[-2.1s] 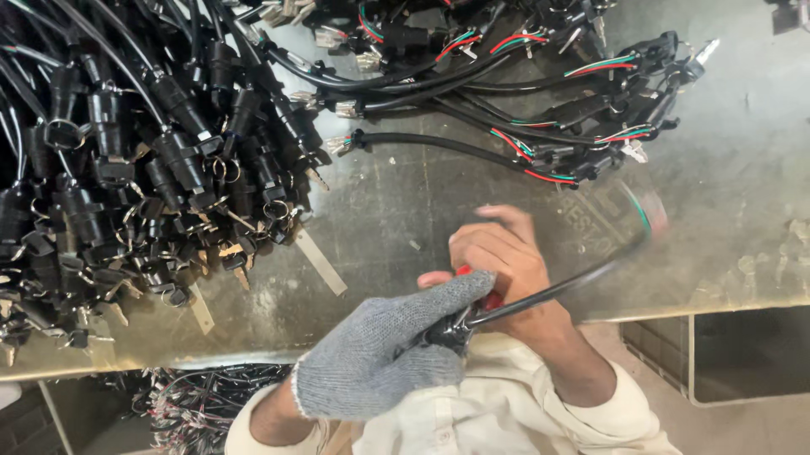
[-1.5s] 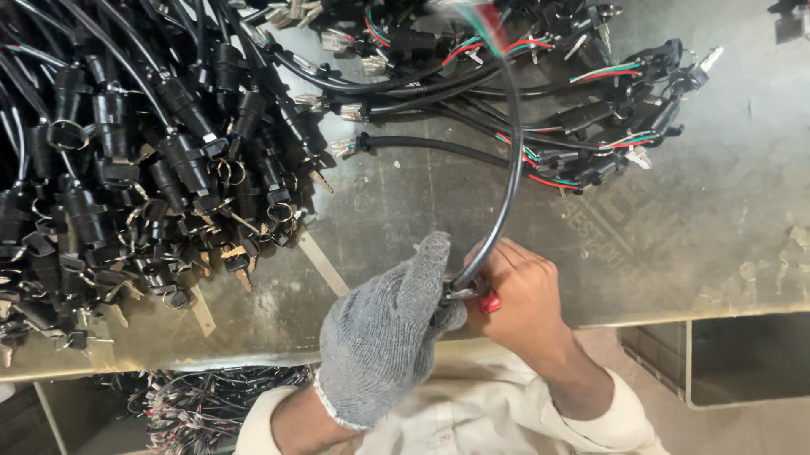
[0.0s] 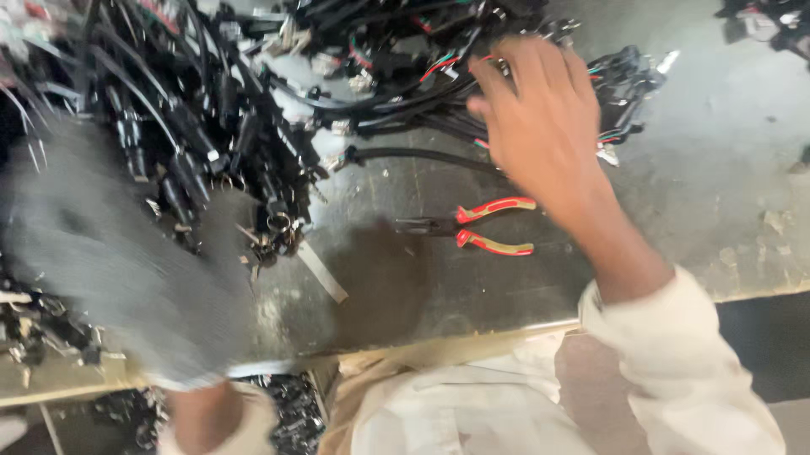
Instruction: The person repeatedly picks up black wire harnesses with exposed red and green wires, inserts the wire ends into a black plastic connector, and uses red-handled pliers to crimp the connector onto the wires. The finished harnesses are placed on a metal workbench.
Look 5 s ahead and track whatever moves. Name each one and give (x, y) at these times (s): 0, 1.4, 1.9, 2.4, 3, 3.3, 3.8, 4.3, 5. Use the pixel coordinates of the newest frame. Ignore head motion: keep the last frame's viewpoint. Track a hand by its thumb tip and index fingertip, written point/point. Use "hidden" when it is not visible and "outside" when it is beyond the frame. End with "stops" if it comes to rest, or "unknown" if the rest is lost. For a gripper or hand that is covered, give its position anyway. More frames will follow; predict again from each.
black wire harness: (445, 94) (389, 286) (557, 364) (442, 177) (345, 264) (342, 260) (395, 185) (321, 323) (350, 154)
left hand: (279, 189)/(188, 116) (394, 276)/(416, 273) (550, 401)/(566, 385) (406, 261)/(441, 257) (420, 289)/(386, 235) (444, 291)/(420, 226) (461, 287)/(432, 225) (444, 351)/(455, 326) (392, 259)/(406, 227)
right hand: (470, 122)/(481, 86) (428, 319)/(429, 312) (716, 321)/(638, 374) (501, 187)/(484, 185) (473, 287)/(458, 258) (468, 281)/(451, 250) (480, 276)/(459, 270) (466, 335)/(435, 302) (427, 299)/(458, 217)

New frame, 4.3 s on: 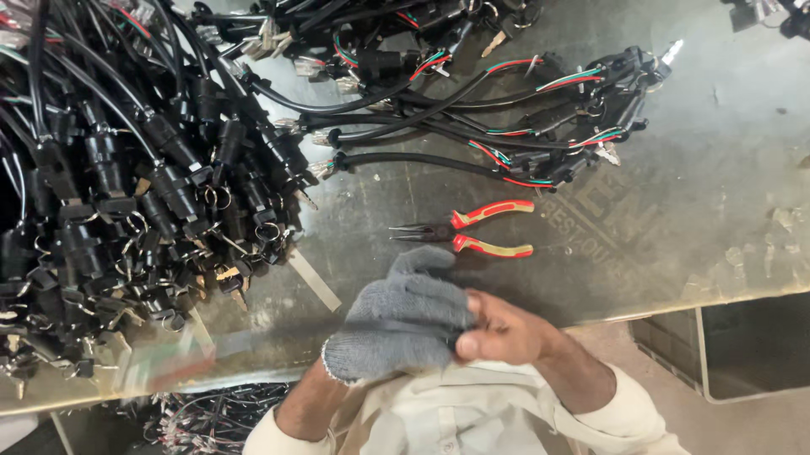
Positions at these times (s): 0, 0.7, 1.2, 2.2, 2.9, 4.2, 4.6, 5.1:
red-handled pliers: (464, 233) (463, 227) (493, 269) (462, 273) (470, 289) (481, 300) (470, 279) (489, 233)
black wire harness: (316, 336) (343, 162) (464, 158) (481, 202) (487, 169) (533, 234) (507, 219) hidden
left hand: (444, 360)/(454, 334) (389, 266)/(402, 232) (421, 308)/(439, 274) (443, 345)/(413, 252) (414, 308)/(411, 261) (454, 356)/(469, 273) (442, 328)/(432, 247) (363, 255)/(327, 198)
right hand: (467, 337)/(435, 304) (425, 306)/(455, 221) (471, 290)/(469, 259) (442, 285)/(452, 252) (471, 288)/(475, 273) (440, 282)/(456, 272) (453, 278)/(461, 252) (474, 107)/(477, 81)

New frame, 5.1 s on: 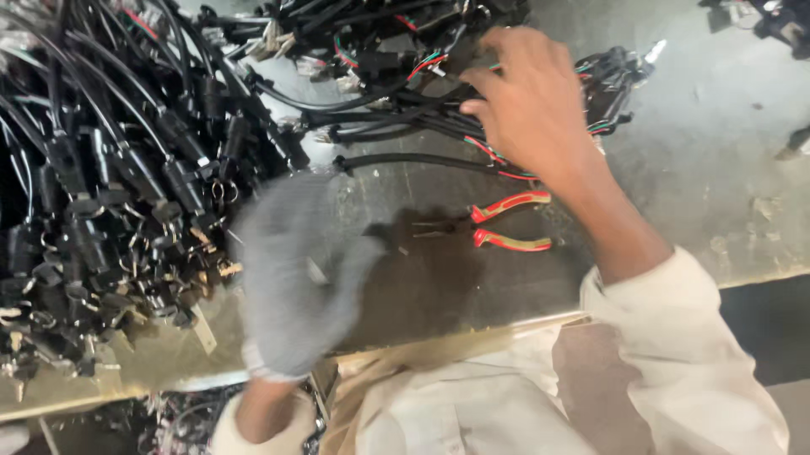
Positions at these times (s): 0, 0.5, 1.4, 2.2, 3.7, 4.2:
black wire harness: (445, 99) (607, 158) (380, 269) (464, 197) (345, 238) (375, 228)
left hand: (363, 246)/(328, 191) (504, 270)/(477, 207) (428, 327)/(423, 311) (396, 260)/(421, 238) (444, 306)/(453, 267) (441, 297)/(448, 278)
right hand: (468, 107)/(471, 81) (564, 222)/(534, 213) (434, 320)/(430, 287) (554, 196)/(533, 176) (449, 298)/(461, 299) (452, 301)/(448, 258)

